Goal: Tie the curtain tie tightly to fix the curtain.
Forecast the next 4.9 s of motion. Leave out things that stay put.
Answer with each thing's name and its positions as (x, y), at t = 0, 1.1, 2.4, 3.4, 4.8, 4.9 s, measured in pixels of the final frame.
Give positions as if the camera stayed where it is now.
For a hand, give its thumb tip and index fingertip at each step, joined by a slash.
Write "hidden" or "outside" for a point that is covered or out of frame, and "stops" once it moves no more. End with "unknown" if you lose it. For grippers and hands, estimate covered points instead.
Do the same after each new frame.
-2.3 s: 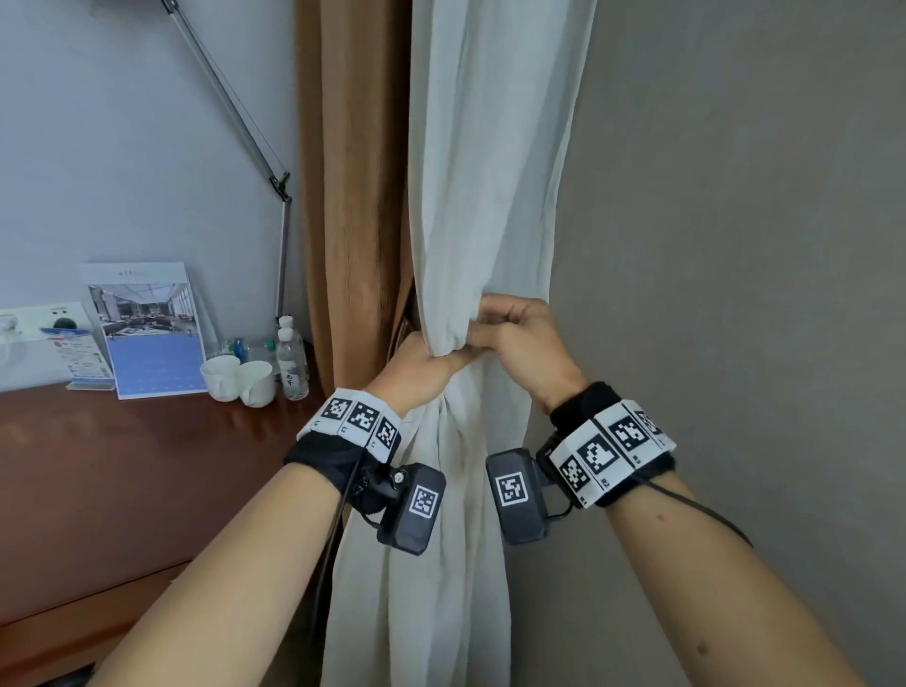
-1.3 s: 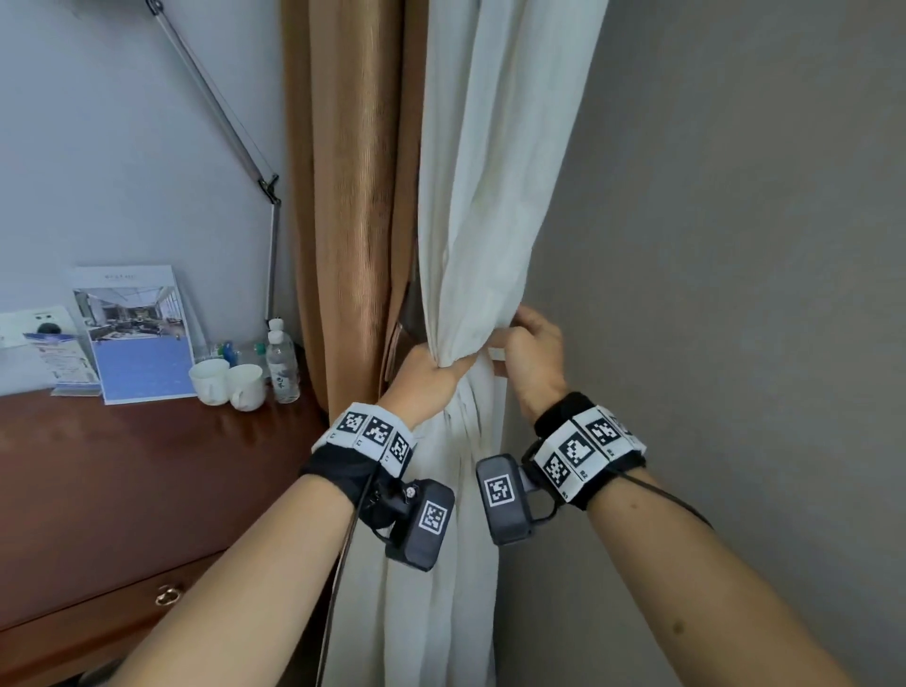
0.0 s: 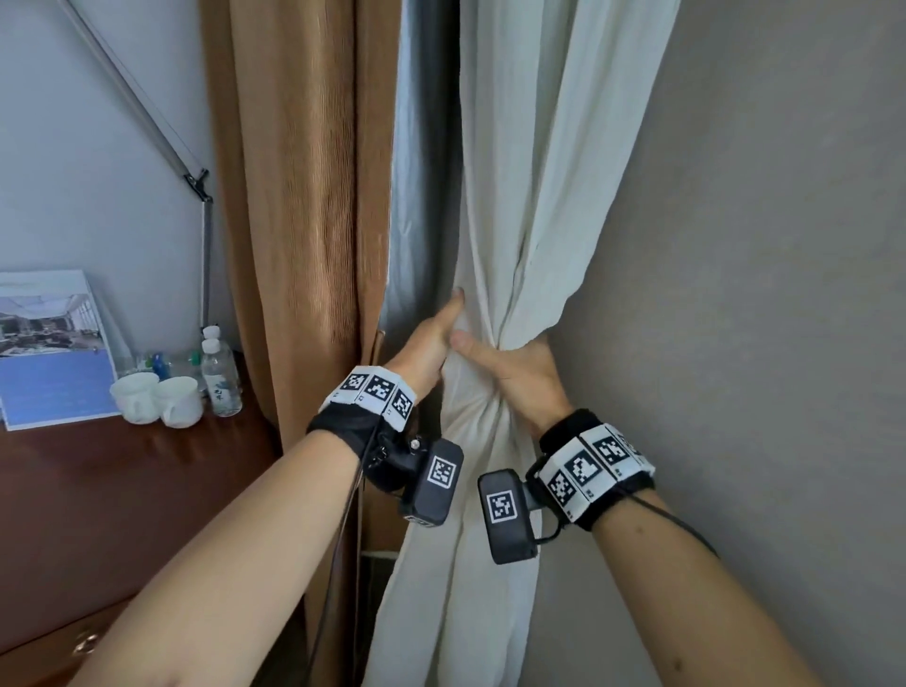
white sheer curtain: (498, 329) (495, 320) (509, 329) (501, 325) (457, 321) (434, 320)
brown curtain with silver lining: (314, 297) (314, 297) (314, 297) (314, 297) (240, 286) (239, 279)
left hand: (470, 283)/(474, 313) (483, 347)/(475, 353) (470, 293)/(480, 312) (483, 322)/(501, 328) (336, 301)/(341, 295) (348, 304)/(359, 292)
right hand: (445, 331)/(479, 310) (474, 326)/(478, 327) (480, 355)/(485, 354) (469, 324)/(467, 326) (418, 338)/(439, 331) (401, 342)/(416, 334)

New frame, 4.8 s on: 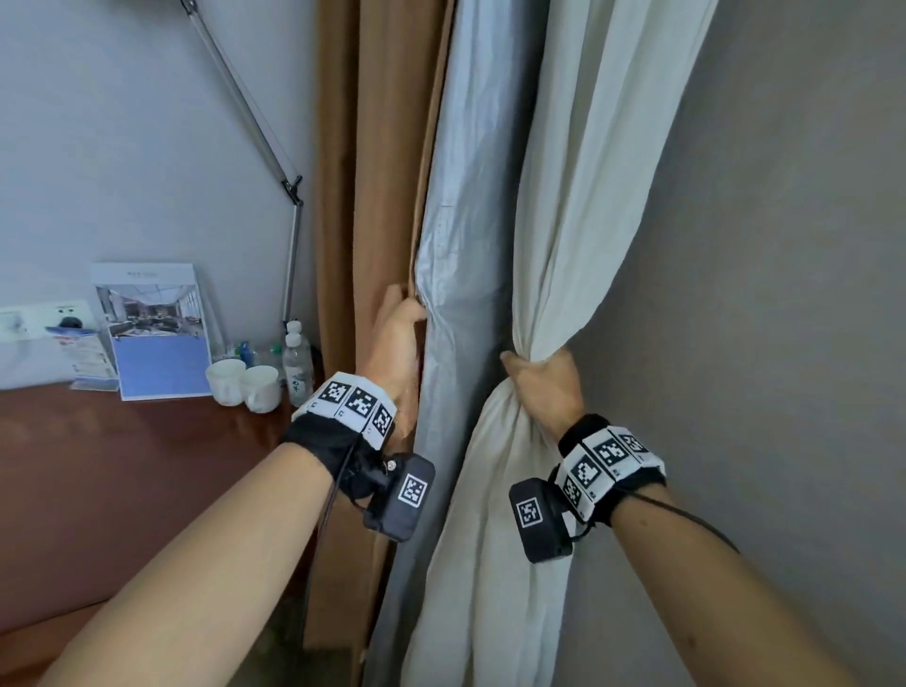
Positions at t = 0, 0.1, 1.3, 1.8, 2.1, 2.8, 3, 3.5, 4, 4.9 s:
white sheer curtain: (541, 337) (518, 334) (342, 280) (405, 281) (376, 278) (339, 276) (348, 268) (476, 270) (529, 273) (533, 282)
brown curtain with silver lining: (389, 305) (391, 301) (392, 275) (354, 245) (323, 245) (398, 247) (387, 265) (376, 260) (408, 275) (434, 286)
left hand: (430, 310)/(434, 305) (442, 315)/(451, 303) (353, 287)/(343, 276) (397, 336)/(418, 322) (389, 323)/(410, 312) (365, 300)/(362, 275) (376, 285)/(367, 270) (461, 324)/(461, 304) (436, 260)/(405, 248) (468, 336)/(473, 323)
right hand: (501, 351)/(520, 345) (485, 354)/(497, 346) (377, 306)/(386, 297) (407, 334)/(400, 301) (388, 338)/(377, 313) (371, 292)/(348, 280) (384, 267)/(357, 264) (406, 290)/(427, 287) (467, 311)/(473, 296) (467, 311)/(478, 296)

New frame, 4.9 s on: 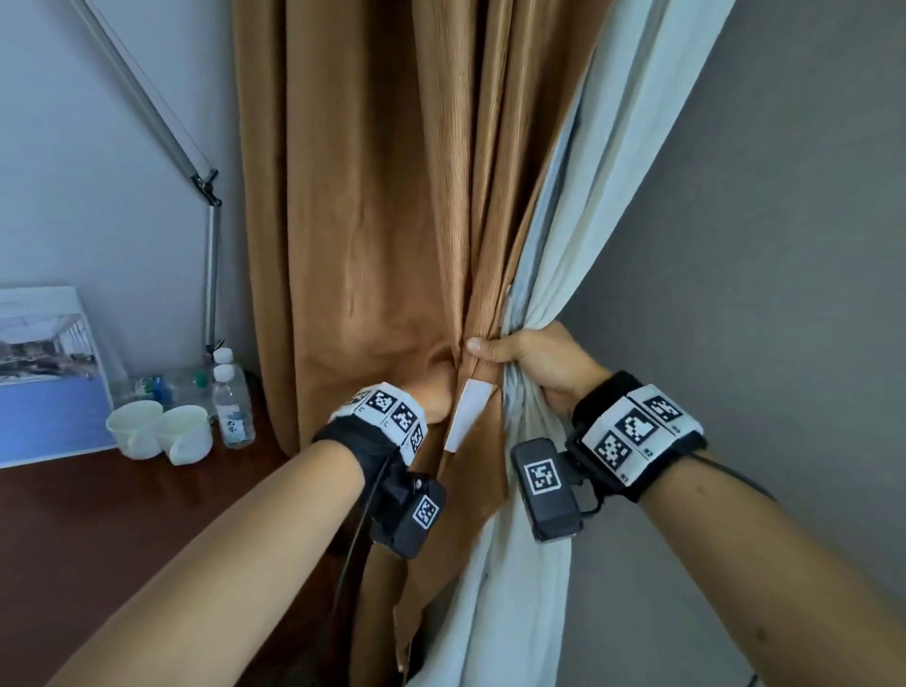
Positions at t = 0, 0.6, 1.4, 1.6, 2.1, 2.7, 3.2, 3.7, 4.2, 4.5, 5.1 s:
white sheer curtain: (541, 312) (528, 293) (520, 292) (525, 289) (523, 283) (524, 288) (543, 288) (538, 291) (549, 291) (556, 292) (531, 289)
brown curtain with silver lining: (418, 319) (417, 296) (407, 283) (408, 290) (404, 283) (415, 280) (422, 285) (430, 286) (442, 290) (438, 293) (409, 279)
left hand: (456, 371)/(457, 352) (438, 239)/(393, 233) (447, 301)/(464, 309) (442, 329)/(447, 350) (426, 226)/(382, 214) (447, 304)/(444, 298) (482, 332)/(484, 324) (456, 269)/(449, 242) (473, 272)/(494, 284) (457, 279)/(452, 276) (463, 296)/(477, 307)
right hand: (465, 351)/(471, 328) (455, 334)/(461, 316) (452, 320)/(460, 294) (456, 319)/(462, 293) (455, 317)/(458, 295) (453, 321)/(457, 298) (469, 316)/(480, 291) (462, 320)/(468, 298) (465, 336)/(466, 310) (478, 322)/(488, 299) (458, 321)/(471, 292)

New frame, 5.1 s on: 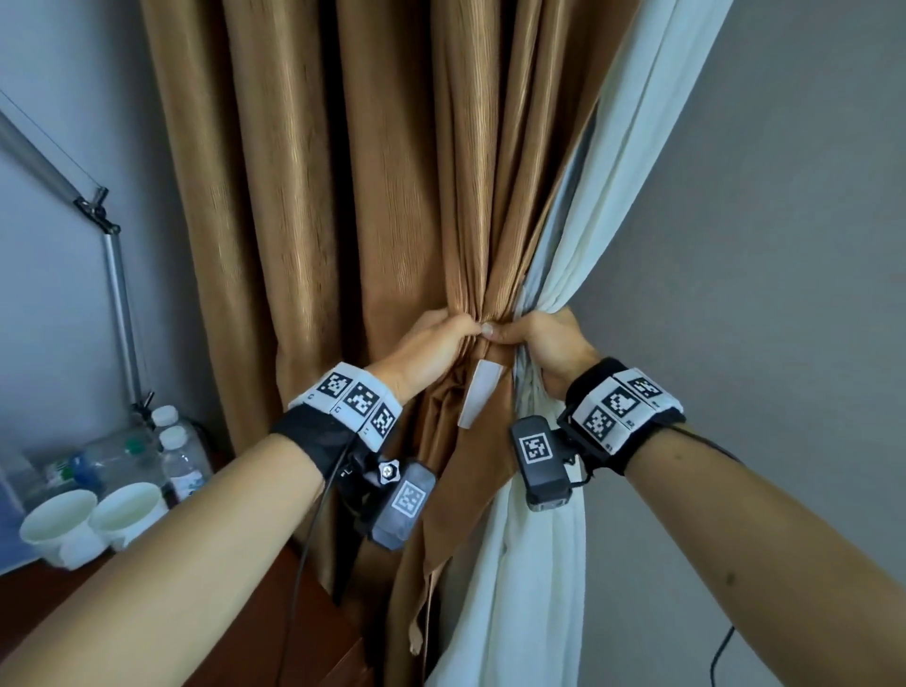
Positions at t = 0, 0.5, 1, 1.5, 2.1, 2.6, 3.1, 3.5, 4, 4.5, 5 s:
white sheer curtain: (556, 297) (557, 292) (552, 303) (540, 287) (555, 293) (549, 288) (539, 289) (555, 283) (562, 285) (534, 291) (513, 286)
brown curtain with silver lining: (418, 305) (416, 307) (434, 305) (406, 294) (426, 308) (427, 308) (430, 304) (429, 297) (441, 309) (425, 311) (408, 284)
left hand: (490, 317)/(503, 325) (432, 279)/(387, 246) (474, 315)/(471, 315) (433, 338)/(451, 328) (397, 236)/(421, 254) (405, 303)/(411, 292) (437, 327)/(433, 308) (432, 336)/(388, 304) (420, 291)/(423, 281) (435, 290)/(460, 311) (428, 280)/(437, 295)
right hand: (482, 344)/(485, 307) (483, 338)/(487, 300) (474, 348)/(474, 314) (465, 339)/(470, 305) (478, 345)/(473, 311) (471, 346)/(467, 322) (469, 340)/(464, 311) (487, 341)/(479, 312) (494, 341)/(486, 311) (463, 353)/(453, 319) (434, 345)/(428, 303)

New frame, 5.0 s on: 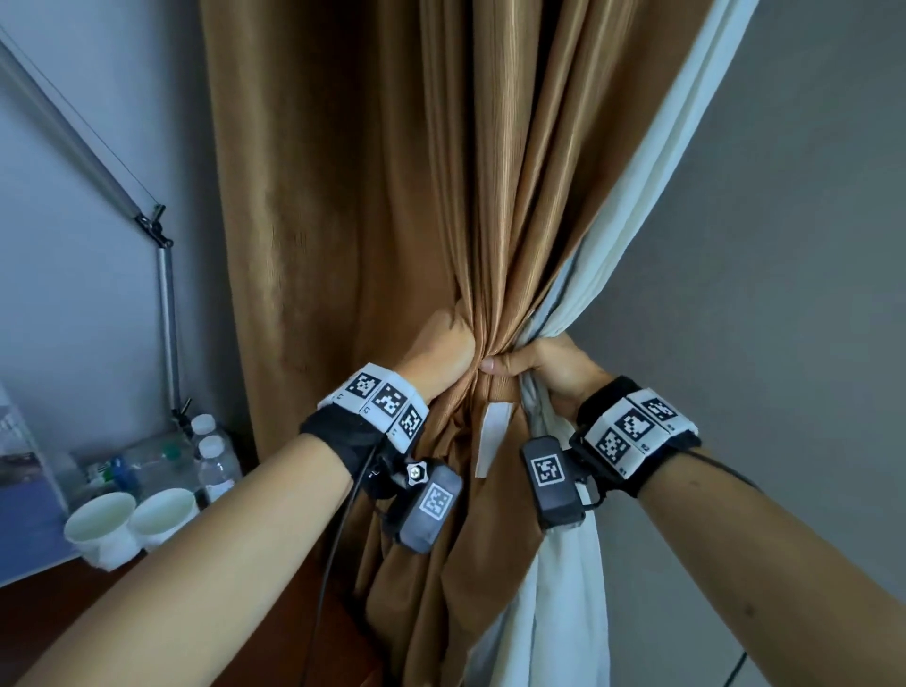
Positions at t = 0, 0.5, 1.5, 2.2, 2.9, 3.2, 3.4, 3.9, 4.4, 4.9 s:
white sheer curtain: (559, 319) (575, 305) (553, 320) (568, 316) (560, 315) (554, 319) (551, 314) (543, 316) (544, 307) (550, 306)
left hand: (471, 307)/(479, 322) (462, 305)/(382, 260) (505, 385)/(500, 327) (450, 321)/(376, 282) (471, 361)/(468, 303) (491, 373)/(488, 303) (487, 352)/(484, 313) (514, 334)/(499, 330) (490, 329)/(406, 303) (476, 350)/(474, 318)
right hand: (478, 374)/(473, 332) (493, 360)/(497, 327) (478, 382)/(470, 354) (487, 367)/(492, 334) (484, 364)/(480, 335) (476, 381)/(475, 352) (478, 367)/(479, 342) (462, 371)/(453, 349) (475, 352)/(477, 325) (473, 358)/(465, 341)

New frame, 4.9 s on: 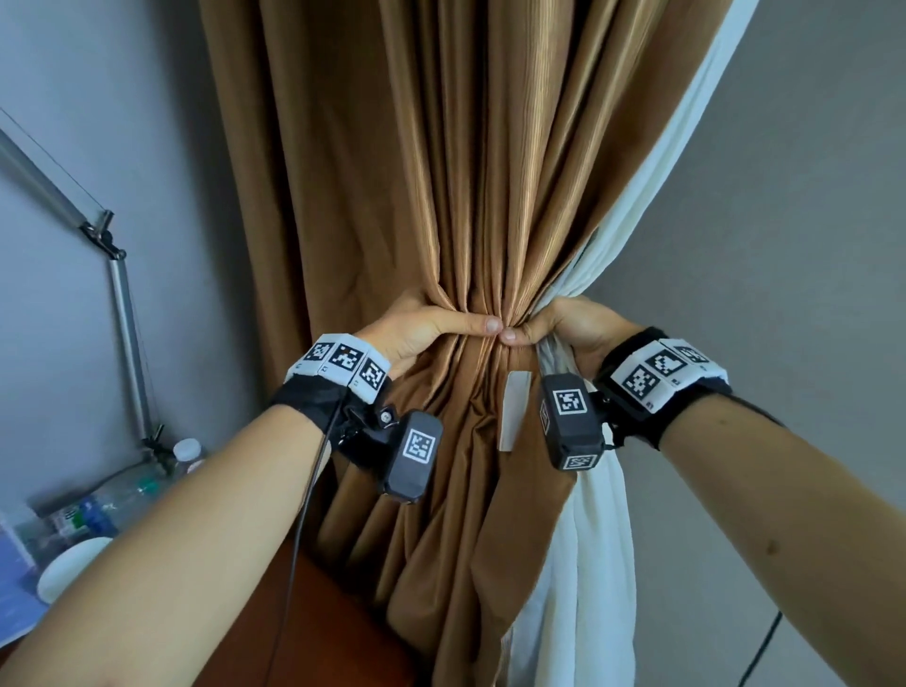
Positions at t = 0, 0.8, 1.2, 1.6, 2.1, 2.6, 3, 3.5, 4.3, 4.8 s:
white sheer curtain: (573, 283) (564, 285) (571, 275) (571, 277) (551, 276) (547, 289) (548, 299) (553, 260) (551, 248) (559, 246)
brown curtain with silver lining: (467, 305) (451, 303) (458, 305) (461, 303) (451, 308) (449, 303) (461, 307) (450, 291) (436, 287) (448, 281)
left hand: (505, 335)/(490, 303) (523, 310)/(432, 317) (469, 298)/(346, 253) (462, 268)/(437, 264) (466, 269)/(483, 297) (522, 360)/(467, 290) (555, 359)/(474, 290) (512, 332)/(468, 296) (487, 289)/(383, 269) (465, 288)/(457, 256)
right hand: (499, 344)/(485, 328) (493, 347)/(488, 321) (503, 347)/(483, 316) (505, 352)/(483, 320) (482, 353)/(463, 324) (483, 358)/(459, 329) (470, 329)/(455, 321) (467, 296)/(460, 279) (466, 295)/(446, 305) (477, 300)/(445, 286)

